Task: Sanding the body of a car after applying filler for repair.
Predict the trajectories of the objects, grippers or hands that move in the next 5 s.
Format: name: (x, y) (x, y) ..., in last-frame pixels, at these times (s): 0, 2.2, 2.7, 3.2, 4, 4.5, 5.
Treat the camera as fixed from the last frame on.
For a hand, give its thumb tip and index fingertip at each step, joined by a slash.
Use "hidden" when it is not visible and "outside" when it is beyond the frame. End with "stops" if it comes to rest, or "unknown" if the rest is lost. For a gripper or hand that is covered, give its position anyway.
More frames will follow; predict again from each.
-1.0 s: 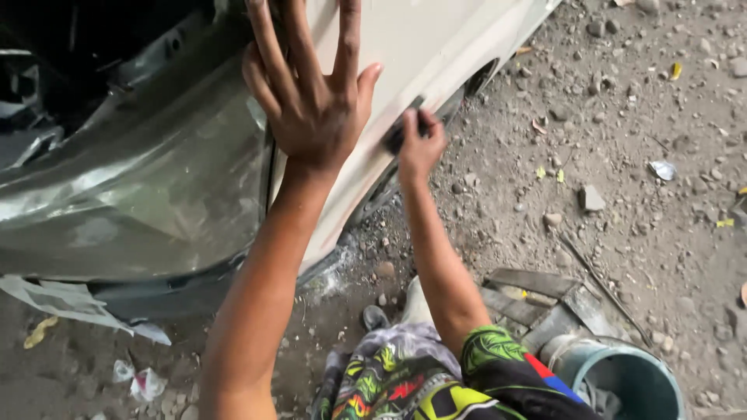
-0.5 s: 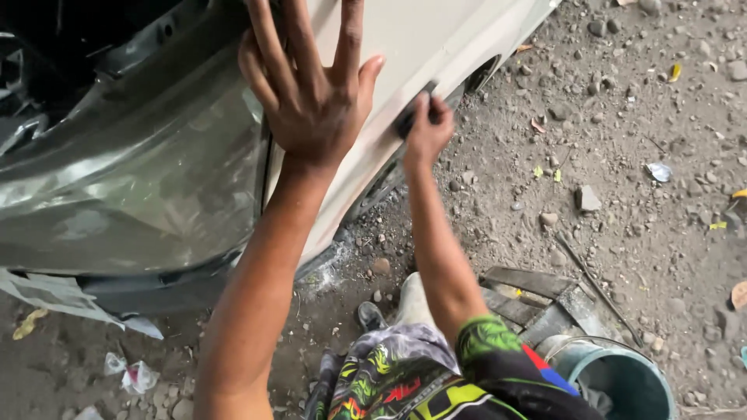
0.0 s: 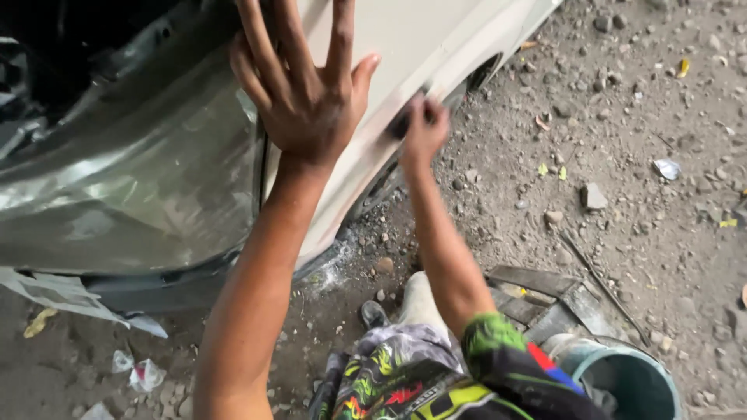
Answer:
black sanding block wrapped in sandpaper: (407, 114) (349, 230) (337, 242) (371, 194) (404, 114) (400, 118) (406, 167)
right hand: (413, 101)/(420, 100) (347, 225)/(368, 184) (330, 231)/(357, 191) (367, 184)/(374, 171) (409, 106)/(414, 108) (406, 100)/(415, 101) (405, 159)/(408, 148)

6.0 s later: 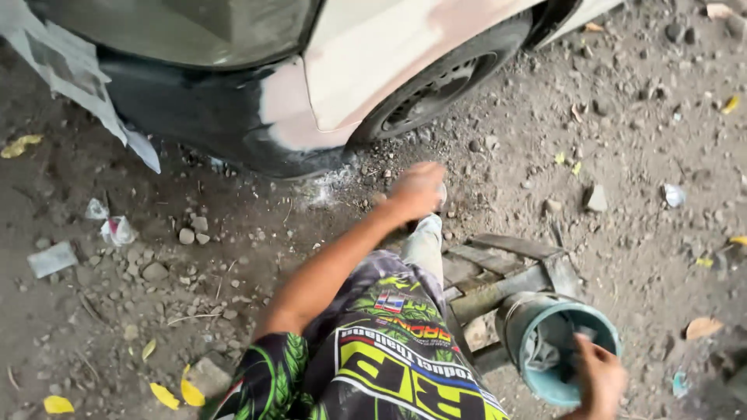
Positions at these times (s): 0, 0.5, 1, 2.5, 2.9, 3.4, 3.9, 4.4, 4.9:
black sanding block wrapped in sandpaper: (575, 357) (546, 323) (531, 171) (467, 20) (491, 2) (453, 23) outside (470, 12) (480, 7)
left hand: (444, 199)/(442, 182) (374, 175)/(372, 150) (344, 139)/(357, 116) (425, 37)/(433, 11) (422, 36)/(433, 8) stops
right hand: (581, 330)/(587, 340) (538, 319)/(557, 330) (516, 183)/(531, 163) outside/(490, 10) outside/(496, 5) (474, 0)/(478, 10) outside outside/(492, 5) outside/(488, 15)

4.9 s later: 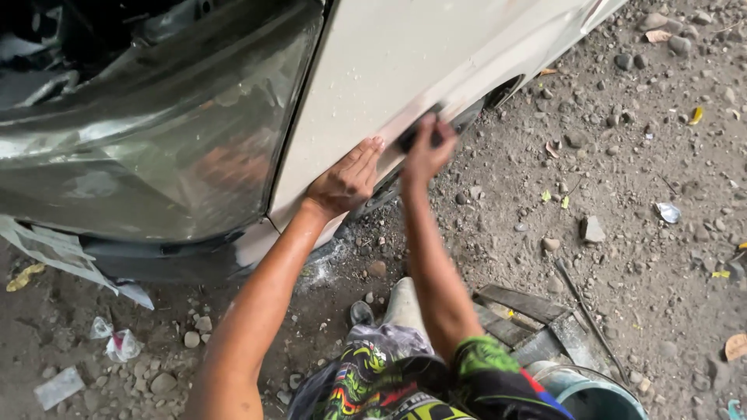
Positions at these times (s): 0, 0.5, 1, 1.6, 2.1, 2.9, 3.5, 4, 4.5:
black sanding block wrapped in sandpaper: (420, 128) (398, 146) (387, 166) (396, 155) (384, 163) (380, 163) (379, 164) (398, 156) (400, 152)
left hand: (372, 171)/(375, 145) (368, 169)/(371, 142) (367, 169)/(368, 146) (346, 165)/(351, 146) (344, 172)/(343, 161) (351, 178)/(342, 174) (352, 178)/(342, 176) (354, 177)/(338, 181) (357, 177)/(338, 184)
right hand: (424, 125)/(430, 130) (397, 142)/(408, 142) (389, 150)/(400, 150) (397, 151)/(405, 153) (389, 150)/(397, 153) (388, 152)/(397, 156) (387, 151)/(397, 154) (396, 150)/(408, 156) (397, 149)/(408, 152)

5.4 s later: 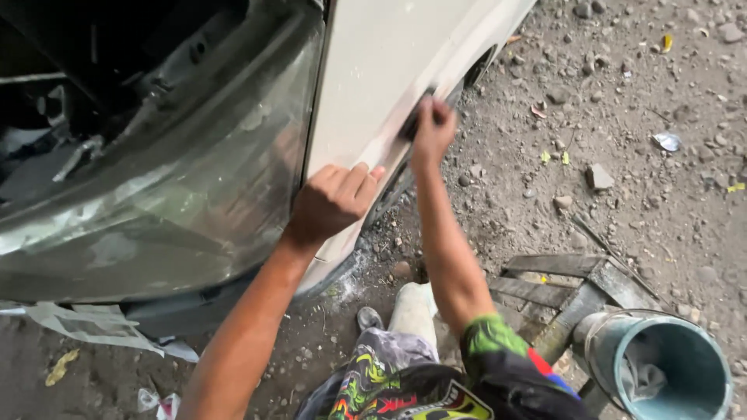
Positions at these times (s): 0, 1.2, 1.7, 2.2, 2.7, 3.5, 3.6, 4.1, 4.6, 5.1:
black sanding block wrapped in sandpaper: (418, 114) (444, 98) (435, 91) (404, 135) (433, 90) (415, 118) (405, 134) (435, 143) (366, 217) (427, 137)
left hand: (377, 173)/(362, 184) (378, 168)/(359, 181) (379, 170)/(360, 182) (381, 167)/(359, 181) (382, 161)/(365, 172) (388, 119)/(383, 114) (391, 120)/(384, 116) (396, 120)/(381, 125) stops
right hand: (421, 110)/(426, 112) (450, 97)/(445, 92) (444, 89)/(423, 97) (425, 118)/(406, 126) (441, 87)/(423, 97) (430, 106)/(413, 116) (420, 116)/(408, 119) (424, 136)/(445, 70) (359, 221)/(364, 165) (414, 132)/(441, 62)

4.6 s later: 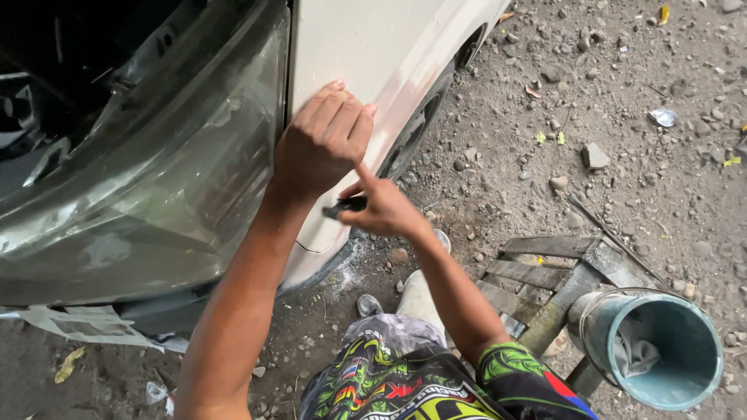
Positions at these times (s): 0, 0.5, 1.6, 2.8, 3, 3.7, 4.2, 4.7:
black sanding block wrapped in sandpaper: (353, 209) (411, 125) (383, 134) (420, 79) (390, 125) (392, 113) (426, 64) (376, 132)
right hand: (346, 214)/(349, 156) (397, 121)/(423, 46) (400, 114)/(397, 112) (431, 79)/(409, 94) (411, 108)/(393, 118) (405, 101)/(397, 107) (434, 66)/(415, 81) (404, 107)/(390, 108)

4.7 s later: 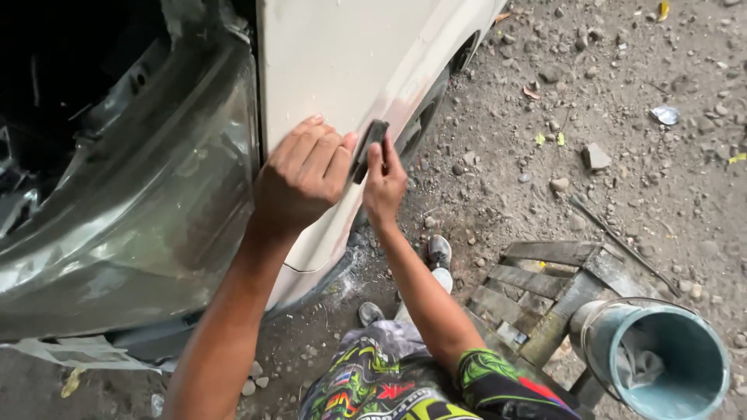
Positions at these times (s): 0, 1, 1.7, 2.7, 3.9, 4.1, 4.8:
black sanding block wrapped in sandpaper: (369, 150) (506, 151) (633, 378) (400, 136) (372, 146) (375, 139) (381, 153)
left hand: (352, 138)/(338, 149) (357, 135)/(343, 147) (612, 386)/(623, 368) (391, 179)/(384, 156) (339, 139)/(341, 130) (343, 142)/(341, 132) (347, 134)/(342, 139)
right hand: (397, 125)/(383, 126) (529, 153)/(523, 132) (633, 369)/(651, 385) (408, 126)/(407, 119) (382, 131)/(382, 129) stops

